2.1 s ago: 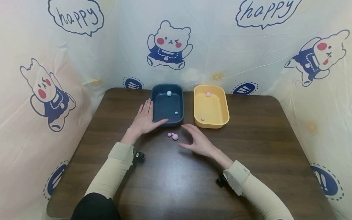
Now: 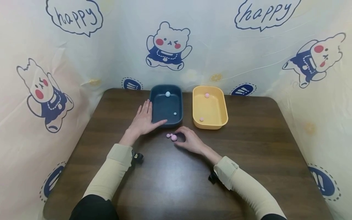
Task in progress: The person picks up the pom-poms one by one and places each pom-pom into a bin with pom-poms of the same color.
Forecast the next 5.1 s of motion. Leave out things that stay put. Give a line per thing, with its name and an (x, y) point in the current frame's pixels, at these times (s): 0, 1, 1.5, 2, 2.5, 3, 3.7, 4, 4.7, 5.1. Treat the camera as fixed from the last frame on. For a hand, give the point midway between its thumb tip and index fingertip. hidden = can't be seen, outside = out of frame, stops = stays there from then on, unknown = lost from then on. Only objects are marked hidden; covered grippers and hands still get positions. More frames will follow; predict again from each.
large pink pom-pom: (174, 138) (174, 138) (177, 138) (182, 137) (188, 135) (193, 129) (202, 119) (205, 116) (207, 110) (206, 110)
right hand: (169, 138) (168, 138) (170, 139) (176, 137) (182, 135) (187, 130) (197, 120) (200, 116) (202, 111) (202, 110)

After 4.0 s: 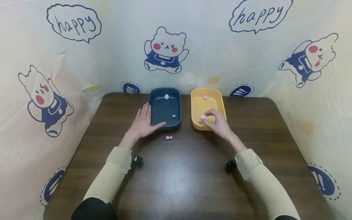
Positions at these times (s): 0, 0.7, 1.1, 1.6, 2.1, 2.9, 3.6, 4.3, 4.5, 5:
large pink pom-pom: (203, 117) (205, 112) (204, 111) hidden hidden (215, 111) stops
right hand: (198, 118) (201, 112) (200, 112) (200, 112) (194, 115) (180, 130) (172, 137) (168, 138) stops

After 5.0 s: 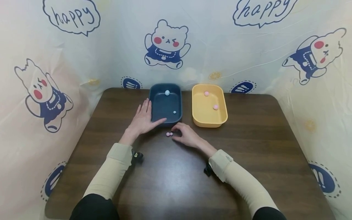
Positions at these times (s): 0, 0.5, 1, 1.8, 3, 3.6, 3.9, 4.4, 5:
small pink pom-pom: (171, 134) (171, 134) (172, 134) (174, 135) (189, 127) (199, 120) (203, 115) (205, 112) (205, 112)
medium pink pom-pom: (168, 134) (168, 134) (168, 134) (171, 135) (176, 137) stops
right hand: (166, 134) (166, 134) (165, 135) (168, 136) (184, 128) (194, 120) (198, 116) (200, 113) (201, 113)

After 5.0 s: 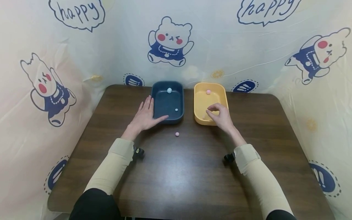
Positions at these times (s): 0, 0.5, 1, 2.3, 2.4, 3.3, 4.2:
right hand: (203, 110) (200, 112) (194, 116) (179, 131) (178, 132) (172, 134) (171, 134)

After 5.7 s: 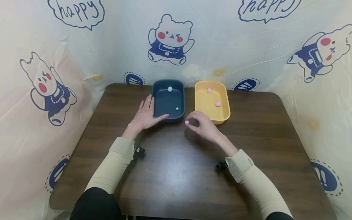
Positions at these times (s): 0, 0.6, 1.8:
medium pink pom-pom: (187, 122) (197, 110) (206, 101)
right hand: (181, 123) (191, 110) (201, 101)

